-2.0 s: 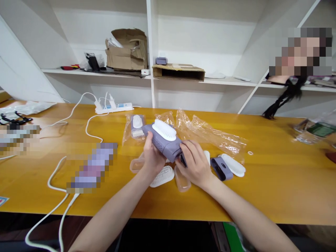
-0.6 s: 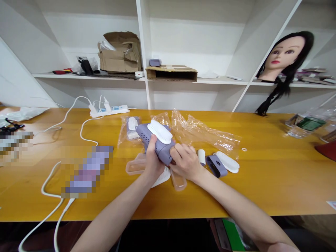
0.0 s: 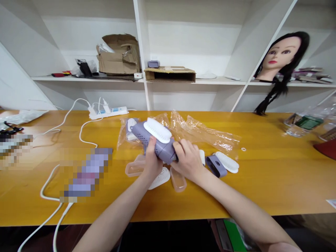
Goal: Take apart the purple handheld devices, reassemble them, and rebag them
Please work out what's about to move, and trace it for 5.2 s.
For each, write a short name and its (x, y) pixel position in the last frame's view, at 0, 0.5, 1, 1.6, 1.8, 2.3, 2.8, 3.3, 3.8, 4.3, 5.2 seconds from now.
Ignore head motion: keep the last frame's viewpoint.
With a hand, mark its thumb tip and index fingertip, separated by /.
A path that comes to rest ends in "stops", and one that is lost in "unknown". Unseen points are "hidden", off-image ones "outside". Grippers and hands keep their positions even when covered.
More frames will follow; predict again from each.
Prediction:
purple device body: (152, 140) (152, 141) (151, 140) (131, 137) (120, 136) (140, 135) (162, 141) (165, 141) (176, 143) (166, 140) (176, 151)
purple end cap with spring: (173, 153) (173, 153) (173, 152) (172, 152) (184, 146) (202, 140) stops
white oval brush head: (158, 130) (162, 135) (160, 133) (133, 126) (121, 124) (144, 128) (167, 138) (171, 133) (178, 132) (169, 129) (177, 142)
left hand: (154, 133)/(164, 133) (159, 143)/(161, 138) (159, 139)/(162, 134) (129, 129)/(138, 123) (117, 129)/(127, 122) (141, 131)/(148, 126) (163, 141)/(167, 135) (158, 134)/(168, 133) (166, 136)/(179, 141) (168, 142)/(154, 129) (171, 148)/(170, 134)
right hand: (169, 155)/(171, 146) (163, 165)/(168, 146) (163, 165)/(169, 146) (163, 166)/(168, 145) (177, 157)/(180, 142) (195, 145)/(199, 135) (196, 144)/(201, 135) (179, 148)/(173, 138) (183, 140)/(182, 144) (186, 150)/(181, 128) (187, 158)/(180, 131)

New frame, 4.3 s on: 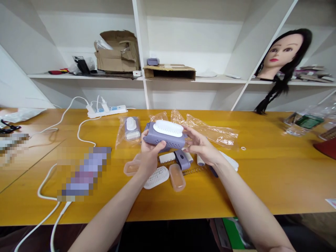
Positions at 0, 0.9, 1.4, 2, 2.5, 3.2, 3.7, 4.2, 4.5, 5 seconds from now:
purple device body: (165, 139) (175, 150) (178, 146) (175, 150) (175, 153) (175, 153) (174, 150) (171, 149) (167, 143) (146, 131)
white oval brush head: (168, 128) (176, 142) (184, 136) (179, 142) (179, 145) (177, 144) (179, 143) (178, 145) (200, 119) (189, 133)
left hand: (166, 141)/(153, 128) (170, 148)/(169, 133) (170, 148)/(173, 133) (172, 148)/(172, 134) (170, 149)/(173, 136) (168, 147)/(170, 136) (168, 145)/(171, 131) (163, 139)/(169, 135) (155, 138)/(159, 135) (133, 132)/(139, 127)
right hand: (185, 149)/(180, 127) (185, 157)/(179, 130) (194, 153)/(183, 134) (191, 158)/(181, 134) (189, 164)/(179, 136) (186, 163)/(176, 137) (189, 158)/(180, 130) (183, 151)/(179, 136) (204, 125)/(195, 123) (192, 131)/(191, 138)

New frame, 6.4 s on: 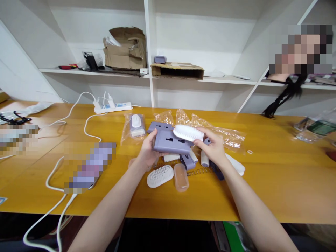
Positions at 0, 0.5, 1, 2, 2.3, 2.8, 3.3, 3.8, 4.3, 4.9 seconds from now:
purple device body: (172, 142) (172, 144) (173, 144) (154, 130) (160, 133) (171, 147) (168, 149) (156, 146) stops
purple end cap with spring: (207, 141) (207, 141) (207, 141) (207, 141) (205, 145) (207, 141) (210, 132) hidden hidden hidden
white oval brush head: (188, 133) (180, 141) (179, 141) (184, 142) (187, 142) stops
left hand: (157, 129)/(165, 131) (160, 130)/(167, 132) (162, 132)/(168, 133) (138, 127)/(141, 124) (147, 127)/(149, 126) (160, 135)/(161, 135) (157, 138)/(160, 137) (178, 150)/(178, 130) (179, 149)/(174, 130) (186, 154)/(185, 137)
right hand: (193, 139)/(194, 131) (184, 147)/(182, 134) (184, 147)/(182, 136) (185, 145)/(187, 139) (203, 136)/(201, 130) (202, 146)/(201, 138) (204, 131)/(205, 127) (182, 153)/(183, 131) (181, 153)/(183, 138) (184, 152)/(183, 140)

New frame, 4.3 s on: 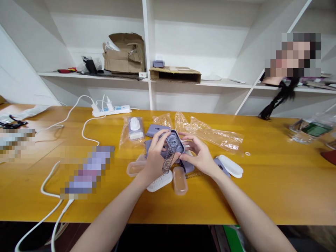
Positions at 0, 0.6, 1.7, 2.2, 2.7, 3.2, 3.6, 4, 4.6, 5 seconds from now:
purple device body: (151, 148) (151, 148) (151, 148) (151, 148) (151, 148) (151, 148) (151, 148) (167, 151) (156, 133) (163, 139)
purple end cap with spring: (174, 143) (179, 148) (182, 148) (182, 148) (179, 144) (181, 144) (181, 142) (204, 134) (214, 133) (211, 134)
left hand: (177, 152)/(173, 133) (185, 157)/(183, 140) (187, 158)/(187, 142) (186, 159)/(186, 141) (184, 155)/(176, 132) (186, 156)/(176, 133) (183, 149)/(175, 131) (162, 162)/(165, 134) (157, 145)/(153, 124) (162, 149)/(160, 127)
right hand: (179, 156)/(181, 141) (183, 154)/(181, 143) (185, 154)/(182, 146) (185, 155)/(181, 145) (182, 149)/(181, 139) (182, 150)/(182, 138) (186, 139)/(178, 144) (206, 131)/(203, 129) (218, 129)/(216, 128) (215, 130)/(211, 130)

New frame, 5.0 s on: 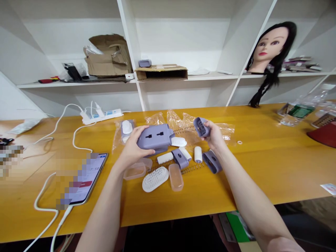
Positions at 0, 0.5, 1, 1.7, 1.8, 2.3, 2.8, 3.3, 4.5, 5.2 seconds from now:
purple device body: (155, 138) (160, 138) (162, 138) (163, 138) (163, 138) (162, 135) (149, 134) (149, 136) stops
purple end cap with spring: (201, 127) (190, 131) (187, 133) (186, 134) (186, 133) (190, 134) (179, 141) (177, 141) stops
left hand: (155, 148)/(150, 127) (160, 149)/(155, 128) (162, 149)/(158, 128) (161, 150)/(158, 129) (162, 150)/(158, 129) (165, 146)/(146, 119) (164, 140)/(161, 137) (160, 140)/(158, 138) (163, 141)/(159, 138) (165, 144)/(163, 143)
right hand: (204, 123)/(201, 123) (189, 129)/(188, 123) (185, 130)/(185, 124) (184, 131)/(184, 123) (184, 131)/(184, 122) (180, 134)/(188, 125) (175, 145)/(180, 130) (176, 141)/(181, 130) (175, 143)/(180, 132) (170, 150)/(177, 122)

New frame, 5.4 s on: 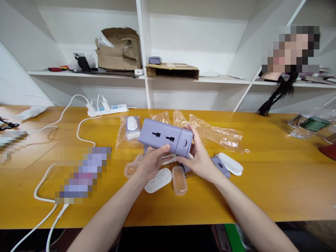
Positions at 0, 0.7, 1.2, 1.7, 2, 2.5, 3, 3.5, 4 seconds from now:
purple device body: (159, 137) (161, 137) (162, 138) (160, 133) (151, 138) (152, 141) (152, 143) stops
purple end cap with spring: (185, 143) (185, 149) (187, 146) (185, 144) (173, 155) (177, 155) (178, 157) (178, 157) (179, 159)
left hand: (169, 142)/(169, 138) (162, 140)/(165, 136) (165, 140)/(166, 136) (163, 136)/(162, 129) (151, 134)/(161, 129) (161, 146)/(164, 131) (158, 145)/(159, 129) (151, 140)/(159, 130) (157, 149)/(163, 135)
right hand: (176, 157)/(188, 123) (176, 158)/(186, 132) (176, 157)/(185, 130) (177, 151)/(182, 133) (168, 167)/(169, 143) (162, 166)/(176, 137) (163, 168)/(176, 139) (164, 169)/(175, 138) (163, 172)/(175, 140)

